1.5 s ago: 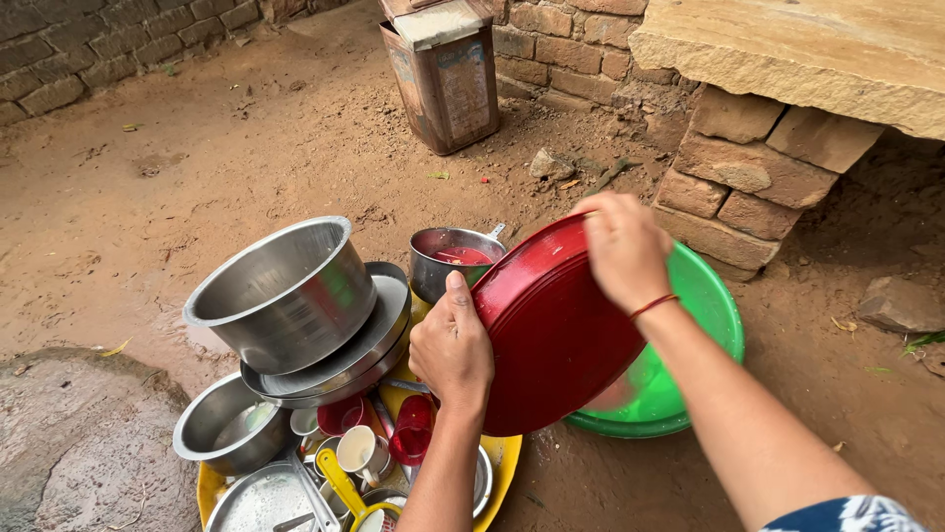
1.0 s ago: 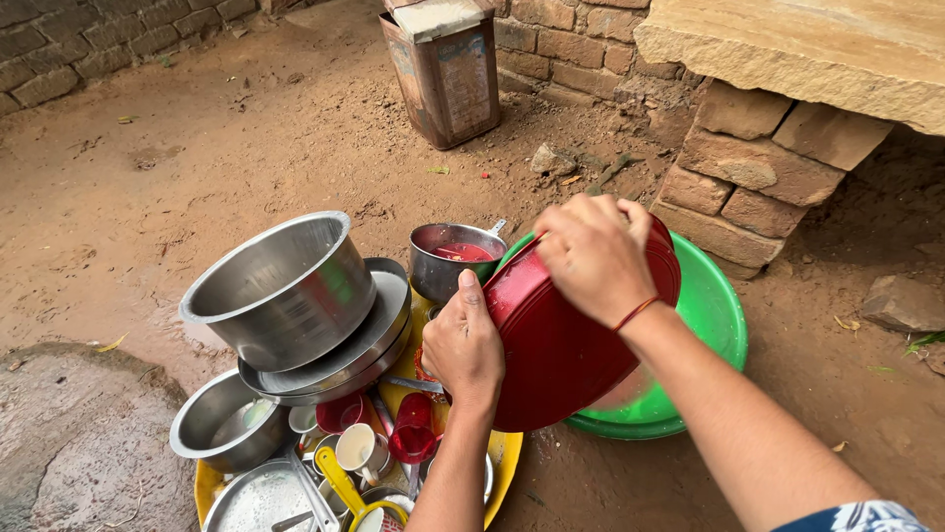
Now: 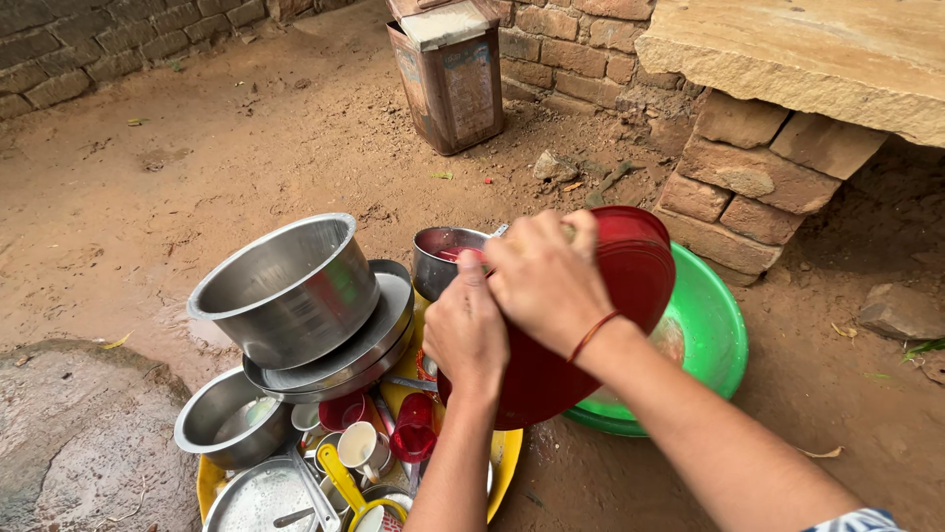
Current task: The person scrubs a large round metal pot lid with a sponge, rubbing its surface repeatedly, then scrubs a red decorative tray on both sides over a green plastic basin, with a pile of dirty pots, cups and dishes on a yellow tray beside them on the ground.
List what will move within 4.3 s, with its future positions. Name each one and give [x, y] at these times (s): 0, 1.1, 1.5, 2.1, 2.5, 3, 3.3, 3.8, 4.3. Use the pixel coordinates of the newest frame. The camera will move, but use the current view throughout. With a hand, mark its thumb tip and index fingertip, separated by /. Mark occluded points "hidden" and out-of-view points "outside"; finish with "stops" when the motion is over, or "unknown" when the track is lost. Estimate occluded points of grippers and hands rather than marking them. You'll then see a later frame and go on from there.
round red decorated tray: [567, 318] [558, 315] [566, 314] [565, 316] [571, 311] [549, 320] [556, 312] [564, 308] [551, 304]
tan scrubbing pad: hidden [566, 236] [596, 255] [636, 278] [630, 275] [623, 271] [618, 269] [591, 200] [648, 266]
left hand: [468, 255]/[487, 288] [456, 263]/[470, 310] [467, 263]/[484, 286] [449, 272]/[459, 320] [461, 262]/[471, 307] [446, 257]/[461, 307] [449, 261]/[456, 315] [467, 259]/[457, 320] [411, 280]/[443, 297]
right hand: [499, 270]/[505, 265] [504, 261]/[489, 224] [499, 274]/[485, 242] [627, 206]/[618, 208] [526, 247]/[531, 240] [527, 232]/[524, 229] [608, 196]/[601, 190] [517, 222]/[512, 218] [652, 188]/[633, 196]

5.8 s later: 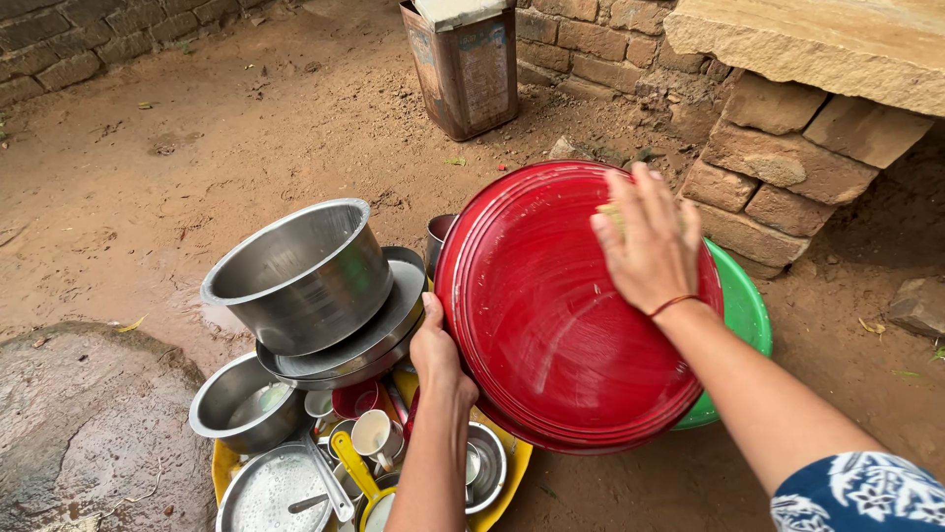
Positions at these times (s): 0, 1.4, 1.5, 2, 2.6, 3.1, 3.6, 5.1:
round red decorated tray: [577, 306] [553, 315] [549, 322] [540, 276] [496, 243] [503, 245] [516, 221] [518, 255]
tan scrubbing pad: [613, 220] [719, 225] [693, 240] [544, 319] [485, 343] [593, 313] [511, 324] [598, 327]
left hand: [425, 293]/[463, 292] [422, 327]/[421, 290] [425, 325]/[415, 285] [418, 289]/[416, 268] [402, 291]/[385, 271] [408, 292]/[398, 272] [423, 282]/[410, 265] [416, 285]/[415, 270]
right hand: [598, 211]/[614, 169] [684, 214]/[686, 249] [660, 233]/[667, 265] [554, 356]/[538, 296] [521, 385]/[479, 356] [609, 353]/[583, 331] [537, 395]/[494, 342] [615, 361]/[588, 350]

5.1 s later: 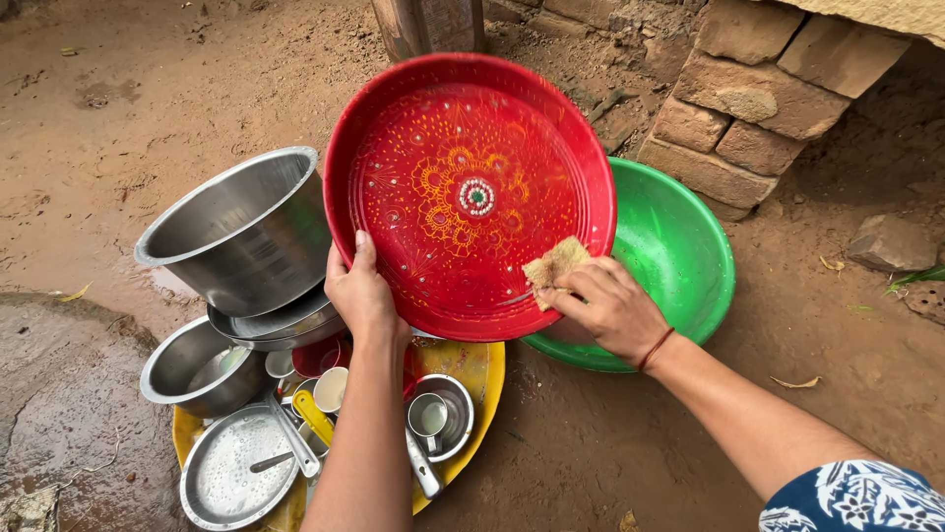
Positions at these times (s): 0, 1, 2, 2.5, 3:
round red decorated tray: [471, 197] [484, 187] [482, 172] [480, 170] [494, 166]
tan scrubbing pad: [557, 270] [513, 283] [485, 277] [580, 249] [488, 268]
left hand: [359, 232]/[359, 217] [386, 253]/[381, 240] [387, 246]/[380, 233] [380, 240]/[376, 226] [395, 236]/[389, 224]
right hand: [575, 305]/[547, 294] [543, 314]/[499, 304] [493, 326]/[462, 294] [585, 285]/[559, 267] [477, 316]/[451, 276]

